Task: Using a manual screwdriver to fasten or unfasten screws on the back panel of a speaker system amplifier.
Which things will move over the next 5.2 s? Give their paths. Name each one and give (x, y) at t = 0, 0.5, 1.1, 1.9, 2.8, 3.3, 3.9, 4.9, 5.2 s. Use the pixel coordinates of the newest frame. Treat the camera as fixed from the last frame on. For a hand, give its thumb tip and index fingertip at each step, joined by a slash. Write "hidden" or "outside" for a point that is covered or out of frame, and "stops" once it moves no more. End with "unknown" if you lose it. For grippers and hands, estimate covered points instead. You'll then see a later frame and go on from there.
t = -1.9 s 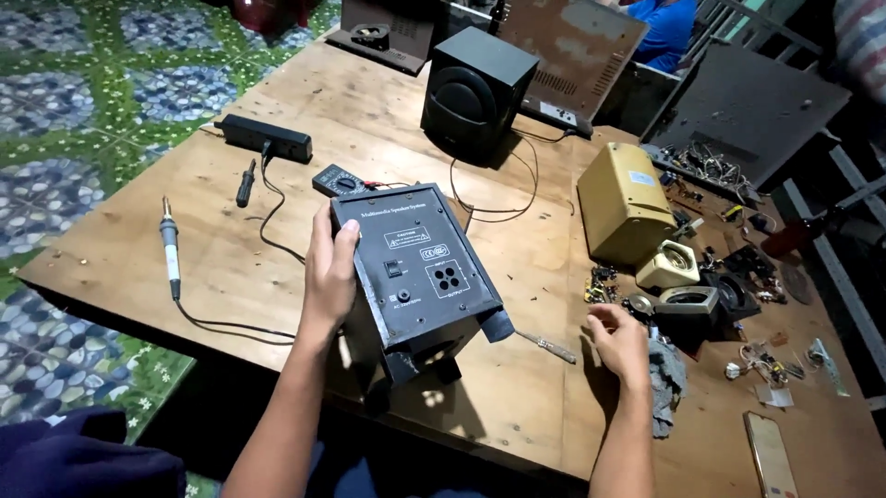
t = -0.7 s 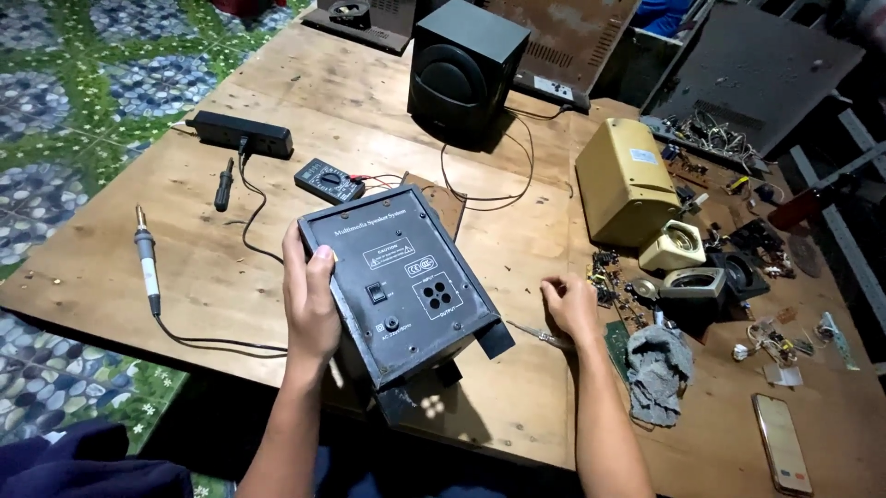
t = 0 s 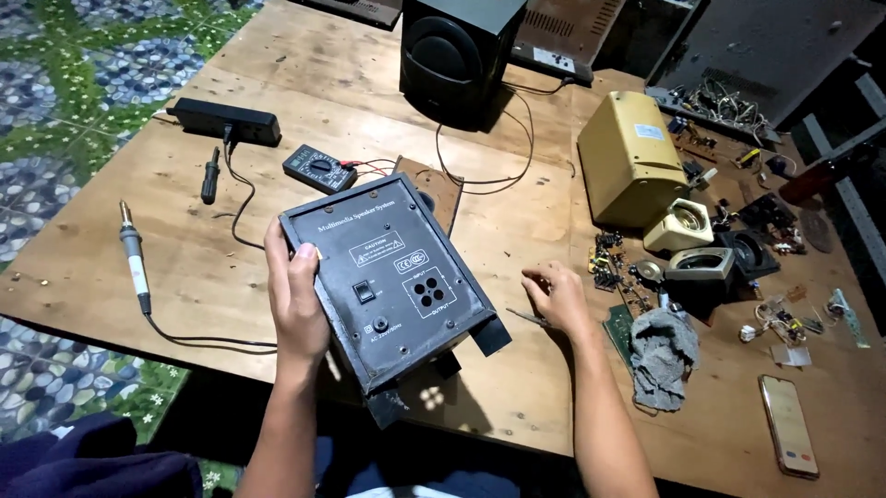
left hand: (305, 249)/(291, 211) (302, 249)/(292, 211) (304, 255)/(291, 218) (269, 261)/(282, 219) (274, 263)/(280, 220) (275, 263)/(281, 221) (283, 251)/(286, 211) (306, 249)/(290, 209) (304, 250)/(290, 214)
right hand: (526, 281)/(524, 272) (527, 279)/(526, 275) (534, 275)/(535, 271) (540, 274)/(539, 269) (538, 276)/(541, 267) (541, 269)/(541, 270) (540, 273)/(540, 269) (545, 267)/(544, 264) (548, 258)/(545, 250)

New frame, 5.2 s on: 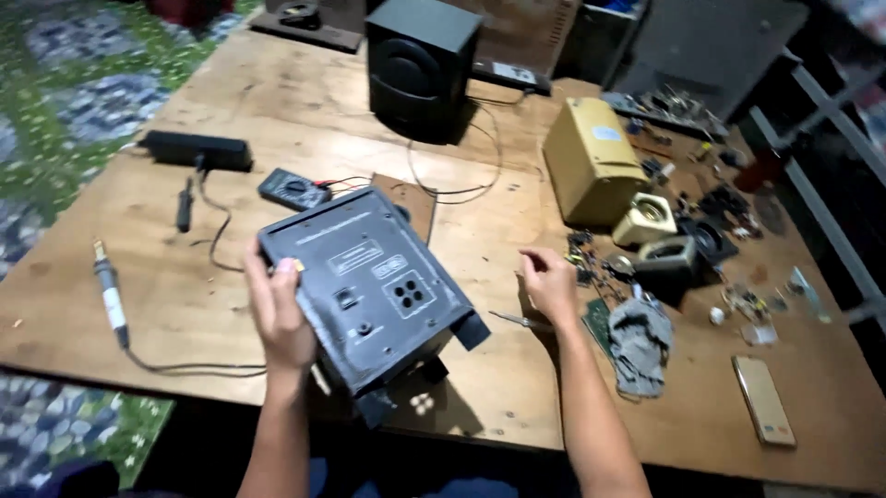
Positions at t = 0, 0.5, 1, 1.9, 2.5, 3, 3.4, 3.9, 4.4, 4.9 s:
small screw: (522, 253) (454, 260) (432, 283) (430, 286) hidden hidden hidden hidden hidden hidden
small screw: hidden hidden hidden hidden hidden hidden (485, 256) (482, 223) (429, 240) (321, 253)
left hand: (288, 263)/(271, 231) (288, 267)/(271, 233) (289, 268)/(269, 233) (286, 267)/(264, 231) (290, 268)/(271, 234) (288, 266)/(271, 233) (287, 264)/(268, 229) (287, 267)/(267, 232) (288, 266)/(265, 231) (254, 263)/(263, 228)
right hand: (524, 258)/(521, 250) (466, 264)/(455, 257) (440, 277)/(431, 281) (436, 287)/(431, 285) (519, 249)/(518, 245) (518, 273)/(516, 269) (486, 259)/(484, 253) (485, 229)/(481, 221) (440, 242)/(428, 240) (335, 251)/(315, 245)

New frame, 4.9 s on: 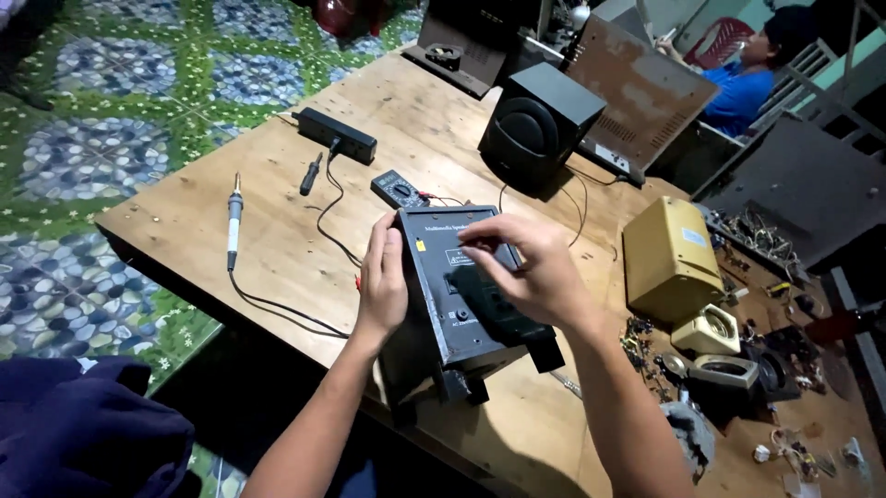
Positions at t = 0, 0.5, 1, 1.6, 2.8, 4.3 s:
clear-handled screwdriver: (569, 385) (569, 385) (569, 385) (569, 385) (569, 385) (602, 339)
small screw: (460, 243) (415, 234) (411, 234) (416, 236) hidden hidden
left hand: (390, 234)/(399, 210) (389, 233)/(399, 213) (391, 235)/(401, 213) (390, 235)/(398, 212) (391, 236)/(400, 212) (423, 251)/(407, 215)
right hand: (470, 246)/(458, 235) (429, 237)/(416, 228) (429, 243)/(413, 236) (431, 245)/(419, 233) (424, 256)/(423, 250) (604, 351)/(599, 338)

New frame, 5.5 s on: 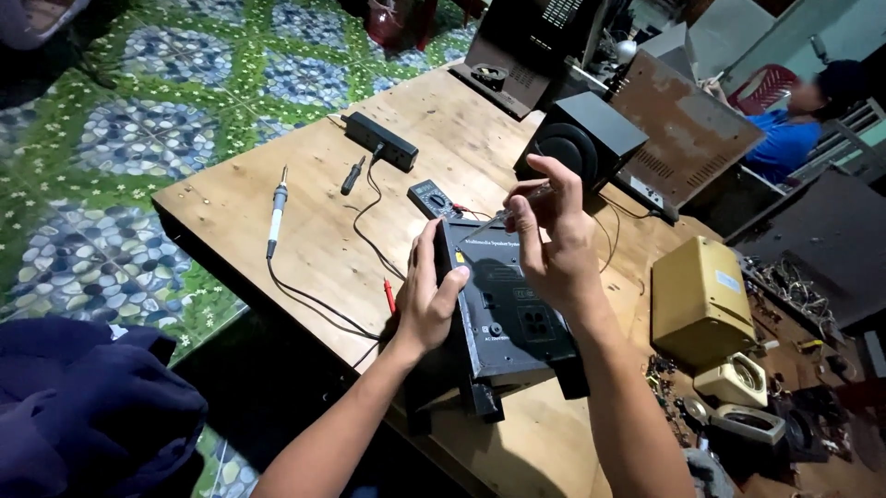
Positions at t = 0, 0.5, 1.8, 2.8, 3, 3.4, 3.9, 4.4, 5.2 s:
clear-handled screwdriver: (507, 216) (502, 220) (484, 205) (485, 212) (491, 215) (488, 216) (591, 227) (593, 380) (599, 418)
right hand: (519, 201)/(533, 158) (515, 207)/(532, 159) (476, 191)/(489, 159) (485, 184)/(486, 179) (486, 186)/(485, 177) (489, 187)/(477, 162) (643, 192)/(632, 175) (585, 384)/(585, 372) (592, 362)/(594, 358)

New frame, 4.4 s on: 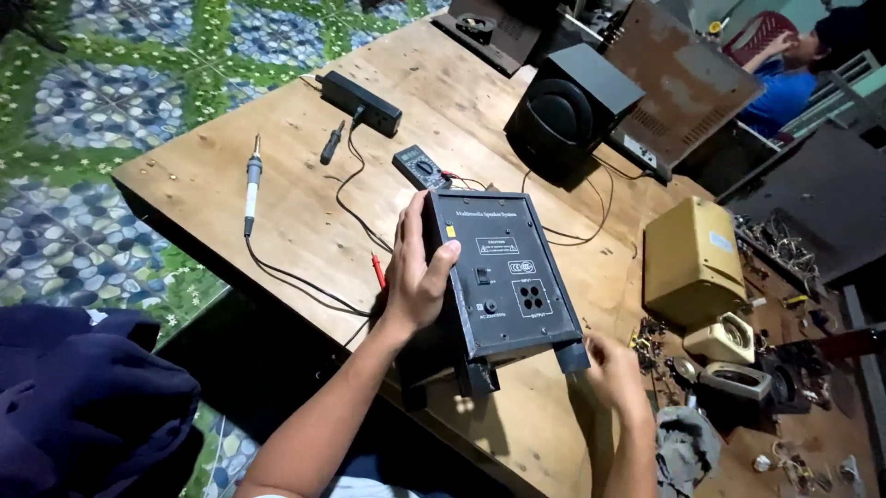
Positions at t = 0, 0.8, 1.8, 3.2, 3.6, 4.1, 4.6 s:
clear-handled screwdriver: (587, 346) (593, 382) (593, 382) (597, 380) (644, 293) (626, 264) (622, 265)
small screw: hidden (583, 321) (557, 287) (554, 289) (554, 289) (561, 287) (561, 292)
right hand: (578, 349)/(578, 337) (585, 325)/(586, 322) (567, 292)/(560, 287) (594, 375)/(605, 334) (661, 289)/(708, 260) (640, 264)/(688, 236) (626, 262)/(679, 230)

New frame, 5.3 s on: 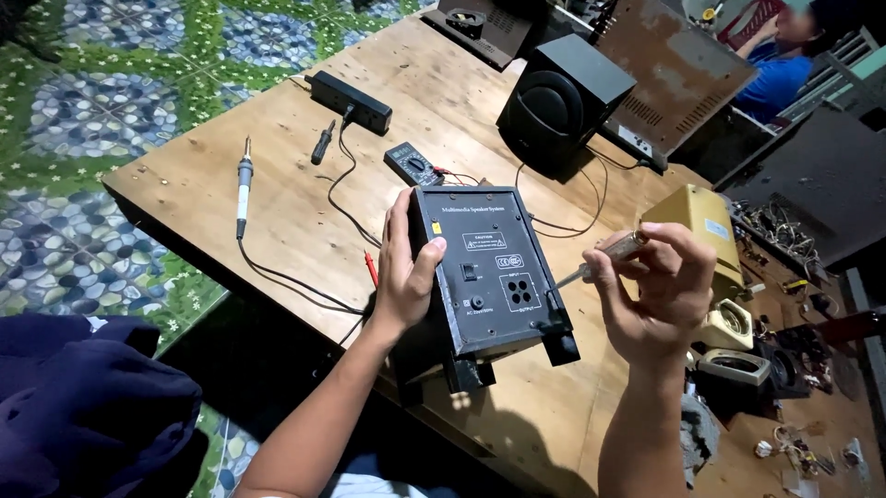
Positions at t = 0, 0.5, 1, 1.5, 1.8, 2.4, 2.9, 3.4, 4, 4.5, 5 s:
clear-handled screwdriver: (601, 261) (589, 258) (600, 254) (609, 257) (608, 252) (581, 347) (578, 375) stops
right hand: (593, 252)/(649, 222) (571, 249)/(588, 207) (600, 245)/(625, 193) (584, 241)/(636, 192) (590, 236)/(642, 188) (568, 326)/(575, 303) (573, 307)/(576, 303) (577, 317)/(578, 312) (586, 312)/(584, 306) (567, 304)/(559, 282) (495, 325)/(484, 307)

